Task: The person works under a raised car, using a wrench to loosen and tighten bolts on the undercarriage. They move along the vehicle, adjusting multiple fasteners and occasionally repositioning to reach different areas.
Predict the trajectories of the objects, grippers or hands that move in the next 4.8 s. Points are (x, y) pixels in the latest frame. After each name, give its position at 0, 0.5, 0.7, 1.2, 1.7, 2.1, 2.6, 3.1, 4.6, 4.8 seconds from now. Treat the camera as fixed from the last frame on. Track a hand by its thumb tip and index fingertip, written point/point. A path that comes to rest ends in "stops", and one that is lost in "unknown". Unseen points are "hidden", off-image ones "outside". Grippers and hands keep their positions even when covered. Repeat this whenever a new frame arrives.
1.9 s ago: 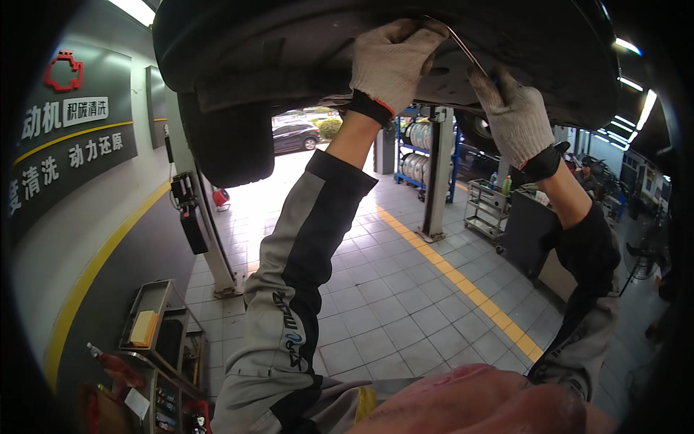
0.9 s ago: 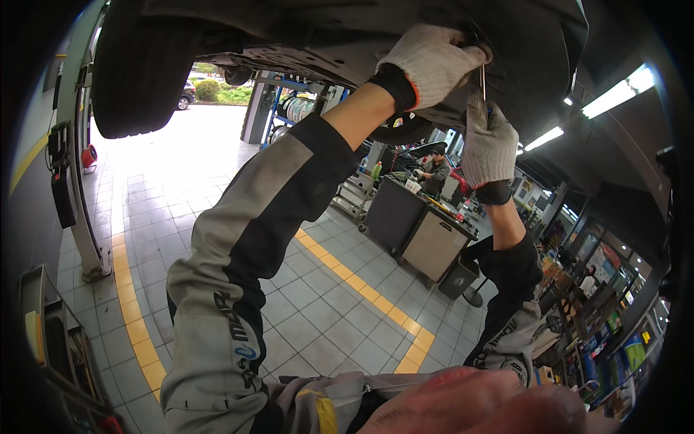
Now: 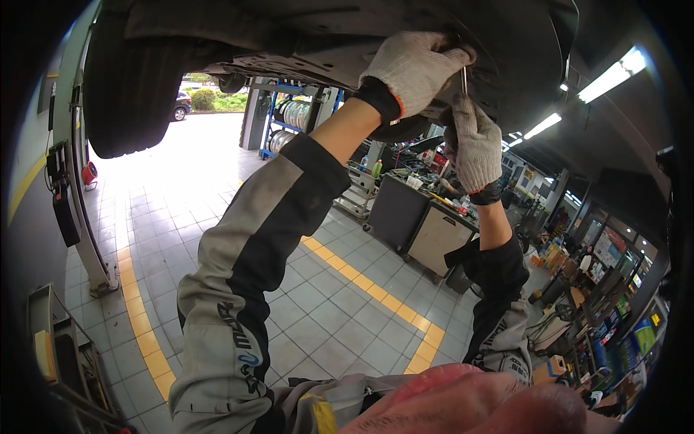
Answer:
bent metal pry tool with blue handle: (465, 90) (466, 94) (470, 96) (486, 123) (493, 116) (472, 86) (445, 75) (420, 45) (460, 36) (458, 33)
left hand: (472, 56)/(460, 69) (470, 56)/(463, 65) (470, 54)/(465, 63) (467, 66)/(478, 77) (466, 60)/(485, 73) (460, 45)/(481, 49) (460, 44)/(480, 50) (467, 40)/(467, 62) (488, 61)/(495, 58) (494, 64)/(500, 62)
right hand: (457, 100)/(443, 113) (465, 100)/(445, 119) (468, 106)/(453, 117) (476, 135)/(477, 137) (486, 146)/(510, 121) (467, 112)/(488, 87) (437, 103)/(460, 77) (406, 72)/(431, 61) (446, 36)/(485, 44) (446, 32)/(482, 34)

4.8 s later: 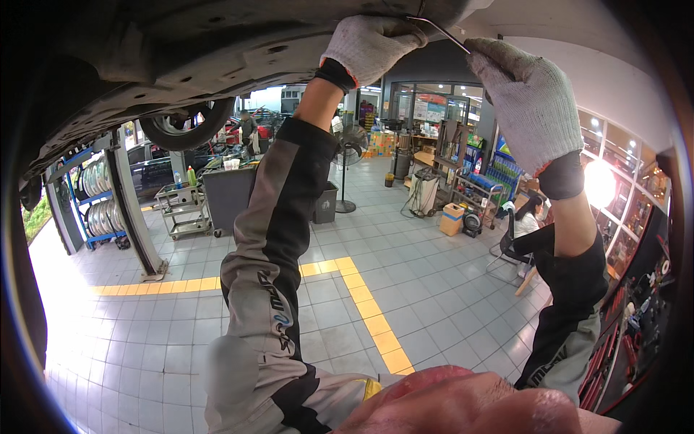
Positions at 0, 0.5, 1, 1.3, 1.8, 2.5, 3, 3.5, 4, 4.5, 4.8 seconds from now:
bent metal pry tool with blue handle: (465, 50) (475, 47) (467, 60) (465, 57) (463, 39) (453, 77) (397, 197) (341, 220) (346, 233) (346, 248) (314, 243)
left hand: (420, 43)/(410, 35) (398, 77)/(396, 80) (329, 45)/(336, 48) (333, 38)/(339, 43) (345, 34)/(351, 38) (412, 45)/(413, 63) (332, 188)/(337, 206) (257, 290)/(264, 292) (275, 253)/(285, 256) (298, 281)/(303, 282) (268, 266)/(272, 267)
right hand: (475, 58)/(473, 49) (489, 48)/(482, 39) (483, 75)/(474, 62) (483, 65)/(470, 52) (483, 48)/(471, 38) (473, 71)/(462, 57) (411, 194)/(397, 194) (351, 215)/(344, 222) (351, 229)/(350, 237) (346, 246)/(348, 251) (314, 241)/(317, 246)

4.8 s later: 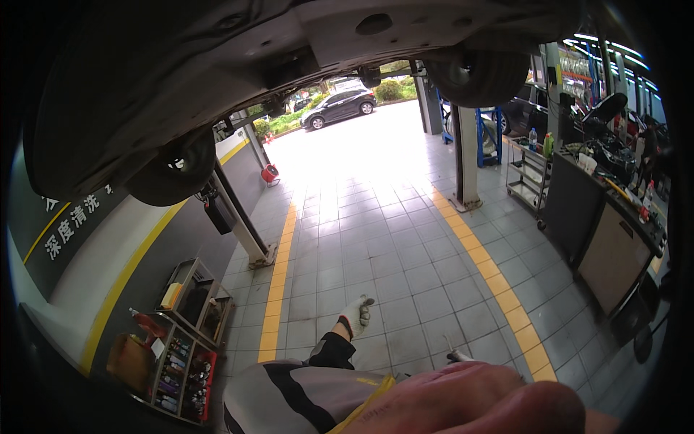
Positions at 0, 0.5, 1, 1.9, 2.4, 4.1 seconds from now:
bent metal pry tool with blue handle: (452, 352) (471, 283) (499, 275) (530, 260) (526, 182) (544, 45)
left hand: (365, 297)/(370, 303) (335, 112)/(328, 118) outside (646, 174)/(649, 173) unknown
right hand: (456, 350)/(450, 357) (473, 280)/(469, 287) (494, 273)/(490, 276) (526, 255)/(526, 262) (528, 173)/(515, 182) (553, 53)/(534, 43)

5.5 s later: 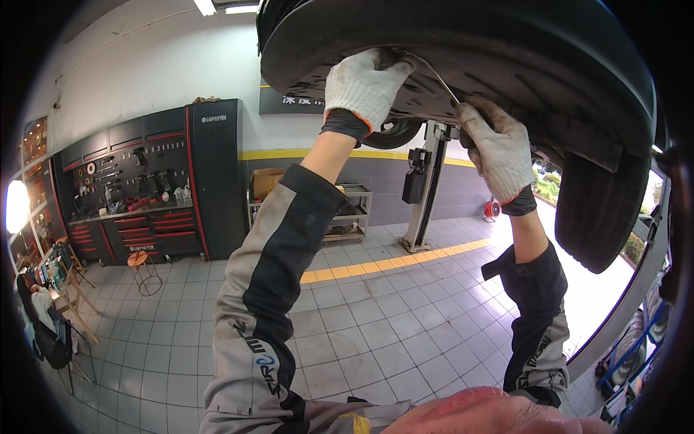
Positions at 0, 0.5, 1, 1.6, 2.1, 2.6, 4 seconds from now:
bent metal pry tool with blue handle: (455, 100) (448, 95) (460, 70) (451, 69) (443, 57) (438, 43) (456, 124)
left hand: (410, 64)/(392, 63) (403, 65)/(389, 61) (404, 57)/(390, 55) (406, 49)/(395, 56) (418, 53)/(407, 57) (423, 55)/(408, 58) (420, 76)/(407, 76)
right hand: (462, 109)/(459, 110) (455, 107)/(455, 106) (470, 78)/(476, 85) (453, 80)/(468, 77) (436, 62)/(468, 55) (433, 48)/(461, 33) (456, 128)/(457, 135)

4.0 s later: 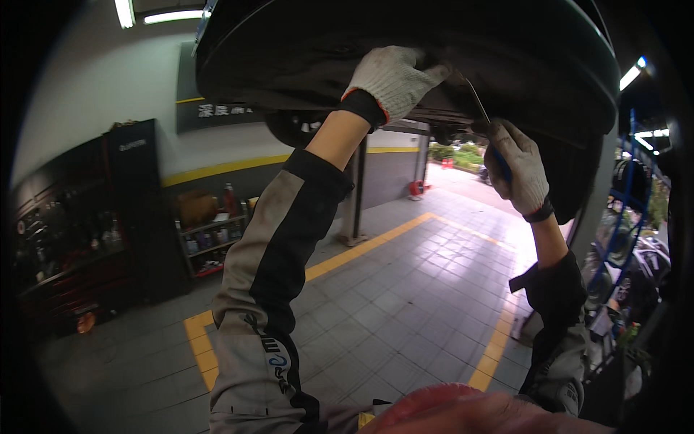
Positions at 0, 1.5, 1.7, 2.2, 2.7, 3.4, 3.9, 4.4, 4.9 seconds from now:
bent metal pry tool with blue handle: (487, 119) (424, 89) (431, 86) (449, 82) (464, 76) (478, 79) (462, 174) (505, 120) (504, 113)
left hand: (446, 71)/(420, 68) (424, 65)/(407, 65) (409, 66)/(405, 60) (417, 67)/(398, 66) (442, 65)/(414, 69) (438, 54)/(428, 72) (410, 146)/(416, 167) (405, 202)/(417, 214) (438, 157)/(448, 168)
right hand: (496, 125)/(480, 129) (429, 101)/(415, 110) (436, 103)/(424, 100) (463, 90)/(439, 97) (468, 94)/(464, 72) (489, 93)/(477, 78) (477, 177)/(467, 175) (514, 127)/(510, 126) (511, 121)/(509, 120)

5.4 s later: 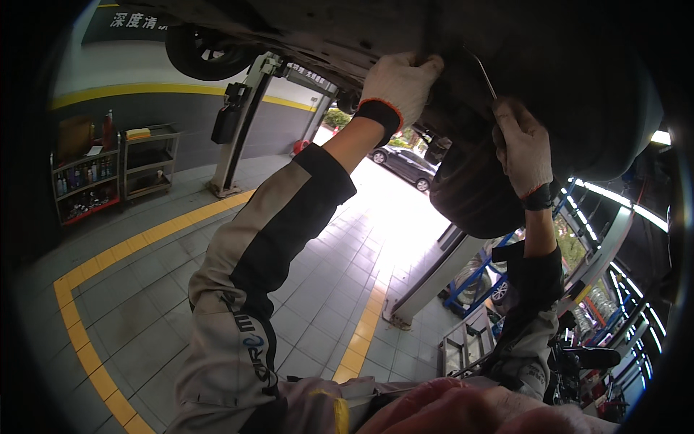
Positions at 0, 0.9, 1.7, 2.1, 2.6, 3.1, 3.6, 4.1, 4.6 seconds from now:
bent metal pry tool with blue handle: (493, 94) (501, 94) (497, 83) (504, 75) (492, 70) (504, 77) (503, 78) (498, 78) (489, 78)
left hand: (436, 64)/(425, 77) (474, 65)/(471, 77) (476, 56)/(469, 68) (477, 65)/(469, 69) (469, 57)/(465, 69) (468, 57)/(465, 71) (467, 57)/(463, 69) (466, 57)/(462, 68) (465, 57)/(457, 65)
right hand: (500, 106)/(491, 104) (503, 100)/(507, 106) (498, 87)/(504, 100) (508, 79)/(507, 90) (499, 71)/(500, 95) (501, 83)/(511, 81) (499, 82)/(514, 83) (503, 80)/(502, 105) (504, 75)/(501, 106)

